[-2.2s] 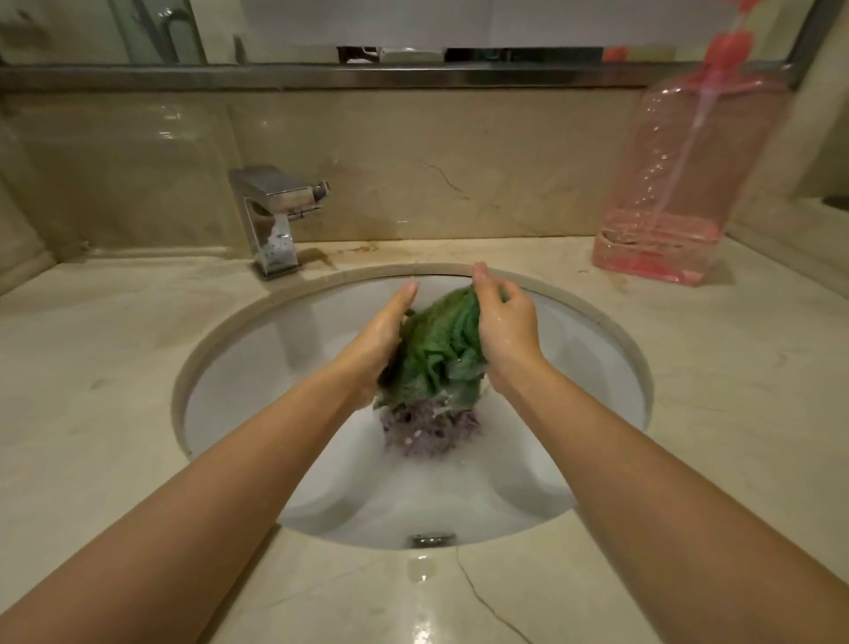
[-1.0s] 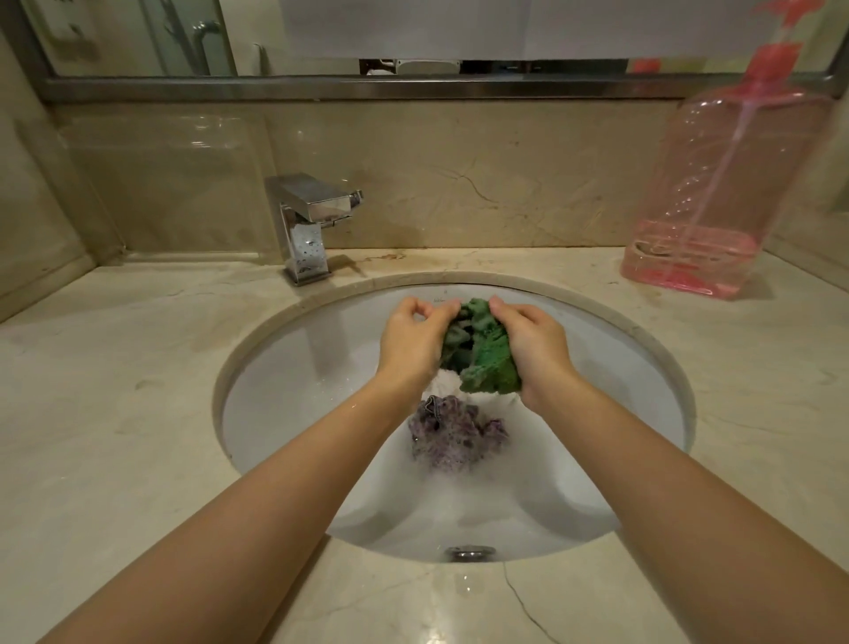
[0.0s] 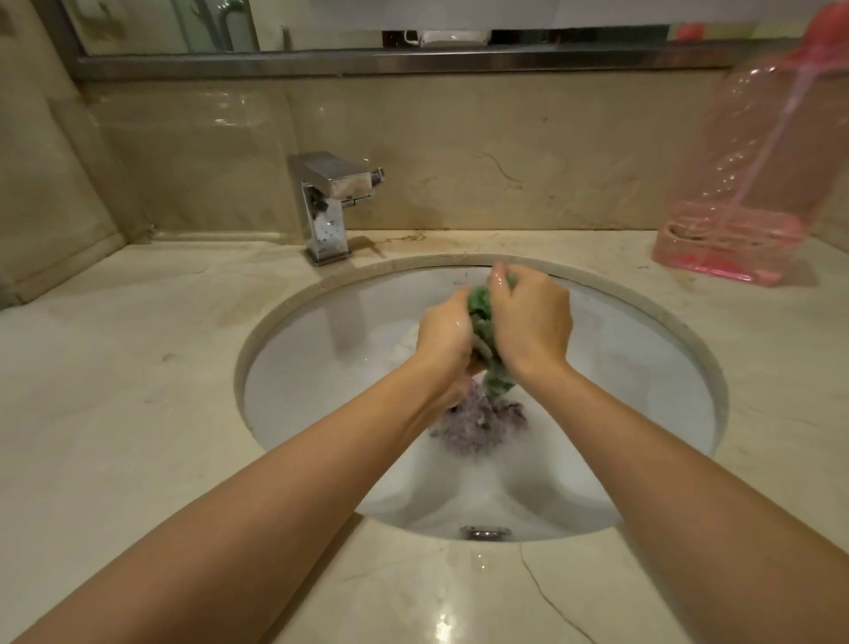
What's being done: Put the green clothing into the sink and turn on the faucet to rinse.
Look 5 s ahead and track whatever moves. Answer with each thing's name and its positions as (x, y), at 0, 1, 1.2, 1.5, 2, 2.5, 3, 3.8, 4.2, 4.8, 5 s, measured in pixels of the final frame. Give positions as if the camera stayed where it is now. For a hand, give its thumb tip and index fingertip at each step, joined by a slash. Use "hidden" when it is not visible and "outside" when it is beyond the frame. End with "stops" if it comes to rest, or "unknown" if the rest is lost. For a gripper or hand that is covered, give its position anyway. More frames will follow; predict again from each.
green cloth: (487, 337) (481, 325) (478, 336) (463, 307) (471, 367) (476, 361) (465, 311) (487, 363) (498, 368) (453, 332) (446, 336)
left hand: (470, 295)/(501, 300) (441, 261)/(455, 290) (465, 267)/(484, 295) (438, 282)/(453, 298) (441, 271)/(452, 301) (472, 272)/(474, 302) (461, 260)/(501, 308) (475, 308)/(481, 303) (485, 326)/(496, 318) (442, 269)/(449, 297) (432, 273)/(442, 300)
right hand: (506, 257)/(500, 301) (502, 257)/(470, 283) (467, 258)/(492, 276) (429, 287)/(448, 288) (467, 303)/(458, 315) (469, 306)/(450, 328) (473, 292)/(477, 275) (480, 329)/(494, 354) (473, 364)/(509, 374) (457, 309)/(456, 309) (430, 386)/(446, 310)

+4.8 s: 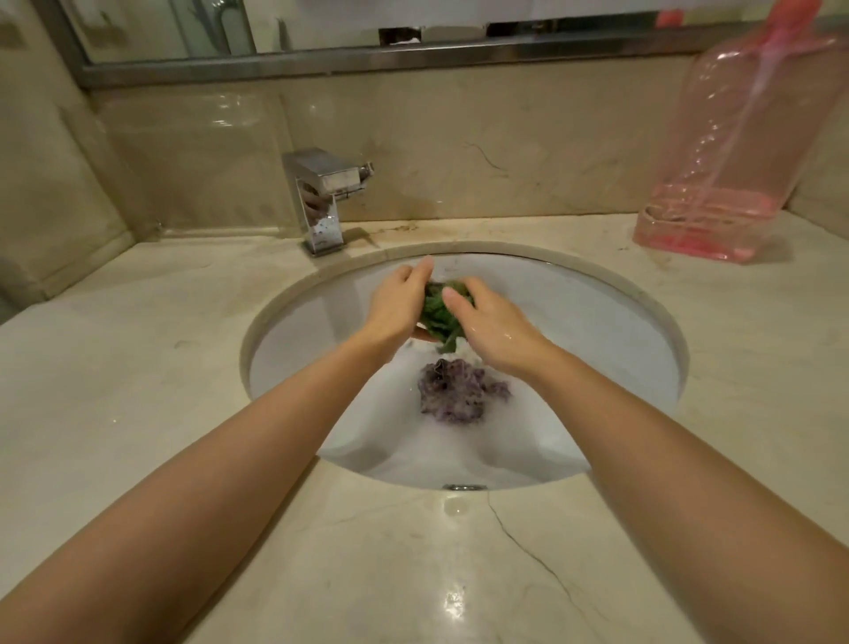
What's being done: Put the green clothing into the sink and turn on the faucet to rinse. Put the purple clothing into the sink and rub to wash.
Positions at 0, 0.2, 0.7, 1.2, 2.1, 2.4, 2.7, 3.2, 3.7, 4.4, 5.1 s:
green cloth: (442, 315) (435, 319) (429, 300) (462, 308) (456, 316) (447, 296) (348, 258) (228, 282) (212, 283) stops
purple patterned cloth: (458, 390) (458, 390) (458, 390) (458, 390) (458, 390) (458, 390) (458, 390) (458, 390) (458, 390) (448, 327) (422, 401)
left hand: (428, 255)/(436, 282) (419, 259)/(430, 285) (407, 243)/(416, 281) (456, 247)/(450, 286) (462, 253)/(445, 293) (457, 269)/(442, 247) (350, 229)/(349, 194) (193, 253)/(175, 220) (401, 355)/(412, 348) (439, 340)/(433, 270) (412, 403)/(421, 381)
right hand: (441, 292)/(442, 293) (418, 363)/(433, 294) (422, 319)/(434, 318) (464, 353)/(473, 344) (430, 357)/(444, 343) (445, 317)/(444, 289) (353, 289)/(374, 251) (283, 298)/(271, 277) (451, 383)/(452, 364) (443, 279)/(445, 274) (421, 417)/(435, 386)

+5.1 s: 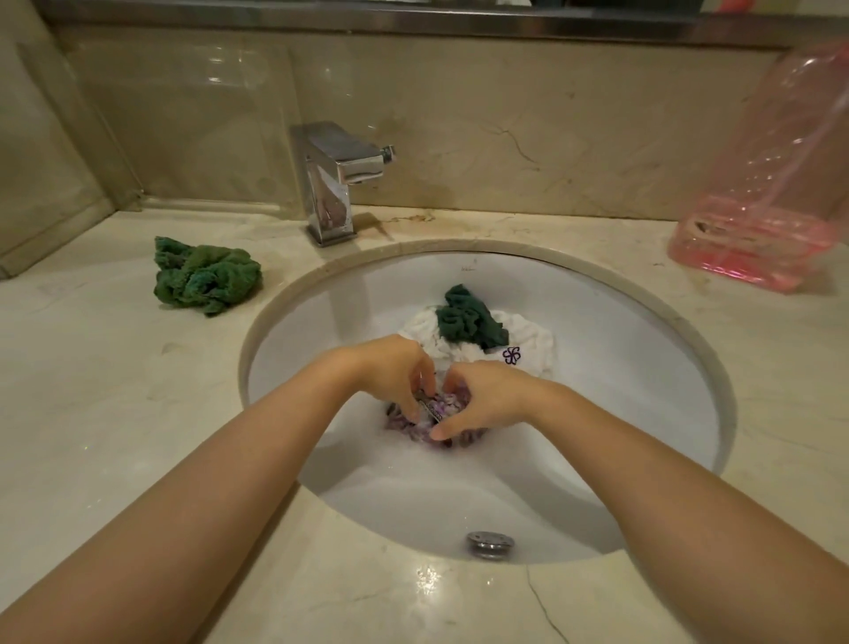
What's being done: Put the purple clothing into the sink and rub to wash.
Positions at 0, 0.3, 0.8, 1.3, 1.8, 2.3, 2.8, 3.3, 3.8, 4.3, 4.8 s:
purple patterned cloth: (432, 416) (447, 399) (474, 354) (461, 359) (472, 343) (464, 392) (466, 394) (463, 390) (477, 378) (474, 370) (454, 351)
left hand: (422, 419)/(431, 392) (435, 389)/(430, 377) (446, 290)/(450, 298) (490, 316)/(453, 277) (404, 308)/(424, 307) (474, 313)/(488, 326) (472, 321)/(490, 328) (461, 319)/(474, 324) (487, 274)/(490, 324) (480, 272)/(484, 300) (432, 267)/(436, 282)
right hand: (432, 436)/(446, 399) (448, 356)/(445, 367) (489, 273)/(485, 287) (492, 261)/(475, 292) (533, 249)/(516, 287) (474, 270)/(475, 321) (474, 286)/(468, 326) (471, 282)/(462, 324) (518, 266)/(508, 310) (490, 275)/(466, 291) (494, 282)/(469, 315)

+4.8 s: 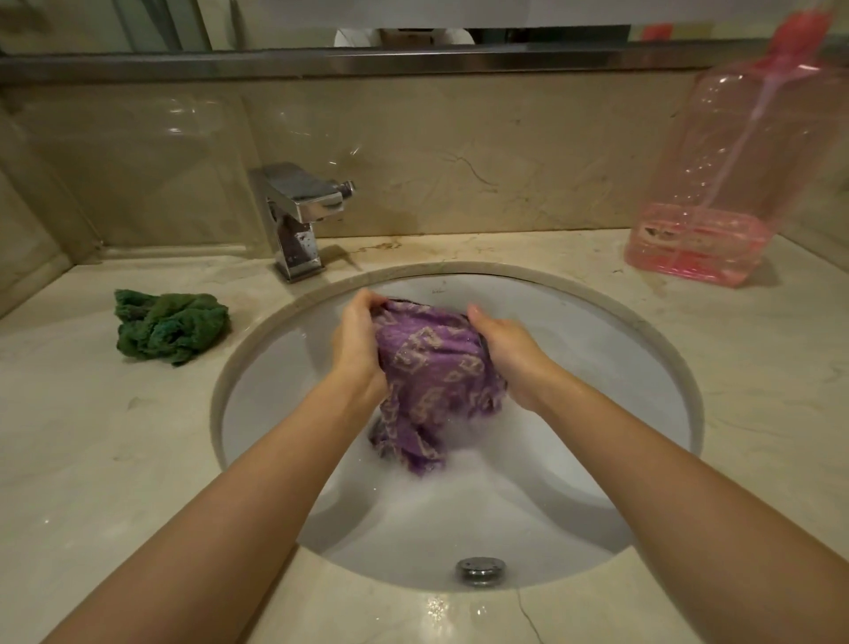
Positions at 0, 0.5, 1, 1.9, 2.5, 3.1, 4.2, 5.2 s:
purple patterned cloth: (431, 374) (440, 432) (431, 439) (450, 392) (425, 370) (443, 396) (441, 441) (440, 446)
left hand: (401, 294)/(406, 309) (437, 337)/(454, 348) (425, 341)/(440, 349) (448, 302)/(461, 330) (382, 259)/(392, 275) (415, 330)/(408, 298) (422, 333)/(424, 339) (415, 322)/(428, 332)
right hand: (463, 303)/(442, 337) (439, 308)/(449, 356) (430, 312)/(428, 357) (448, 323)/(440, 332) (444, 367)/(438, 368) (463, 313)/(471, 349) (429, 310)/(427, 350) (407, 313)/(407, 357)

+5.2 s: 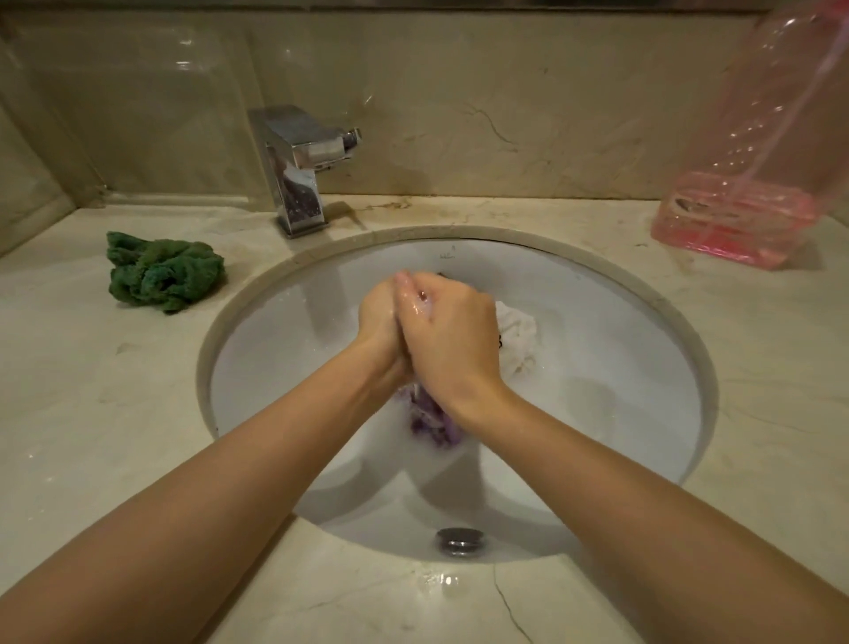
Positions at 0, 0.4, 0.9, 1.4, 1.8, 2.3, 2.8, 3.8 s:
purple patterned cloth: (431, 414) (443, 384) (463, 369) (462, 347) (437, 328) (467, 331) (437, 385) (437, 377)
left hand: (416, 285)/(427, 295) (418, 274)/(428, 291) (493, 274)/(477, 319) (455, 265)/(450, 277) (381, 221)/(391, 234) (419, 300)/(441, 291) (436, 289)/(446, 302) (436, 278)/(438, 301)
right hand: (405, 273)/(402, 319) (439, 266)/(440, 309) (498, 246)/(496, 294) (510, 234)/(478, 273) (449, 305)/(448, 325) (521, 230)/(495, 271) (440, 251)/(428, 300) (450, 273)/(424, 312)

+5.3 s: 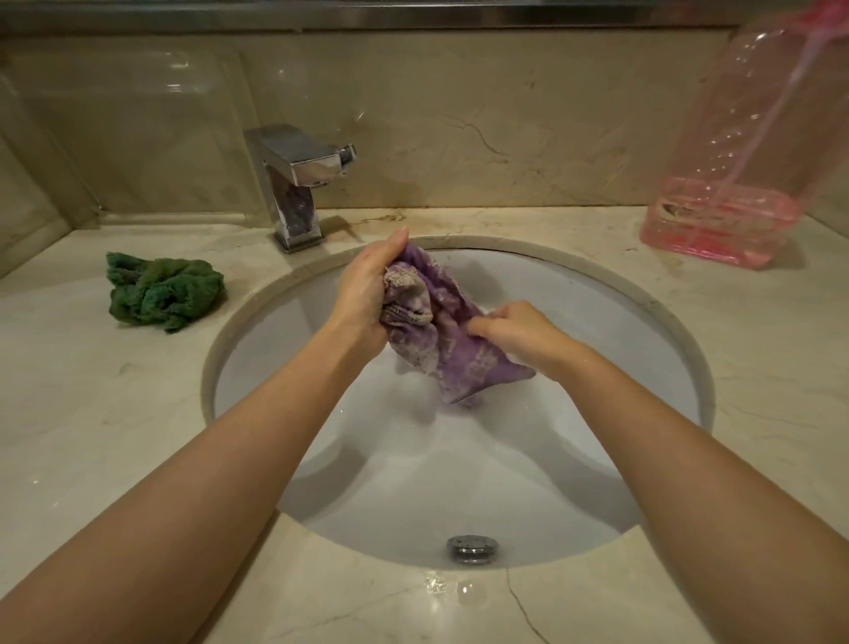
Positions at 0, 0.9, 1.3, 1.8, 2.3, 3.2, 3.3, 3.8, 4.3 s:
purple patterned cloth: (442, 329) (450, 346) (432, 341) (453, 339) (445, 368) (447, 387) (459, 373) (459, 376) (450, 390)
left hand: (416, 233)/(417, 259) (456, 356)/(430, 313) (419, 282)/(442, 311) (468, 292)/(463, 295) (452, 280)/(476, 318) (438, 311)/(443, 316) (440, 284)/(475, 305) (458, 258)/(488, 299) (449, 313)/(441, 318)
right hand: (457, 327)/(474, 343) (517, 271)/(502, 253) (458, 307)/(445, 273) (481, 262)/(442, 310) (451, 265)/(462, 285) (448, 290)/(440, 316) (472, 283)/(456, 306) (470, 257)/(452, 297) (444, 283)/(451, 316)

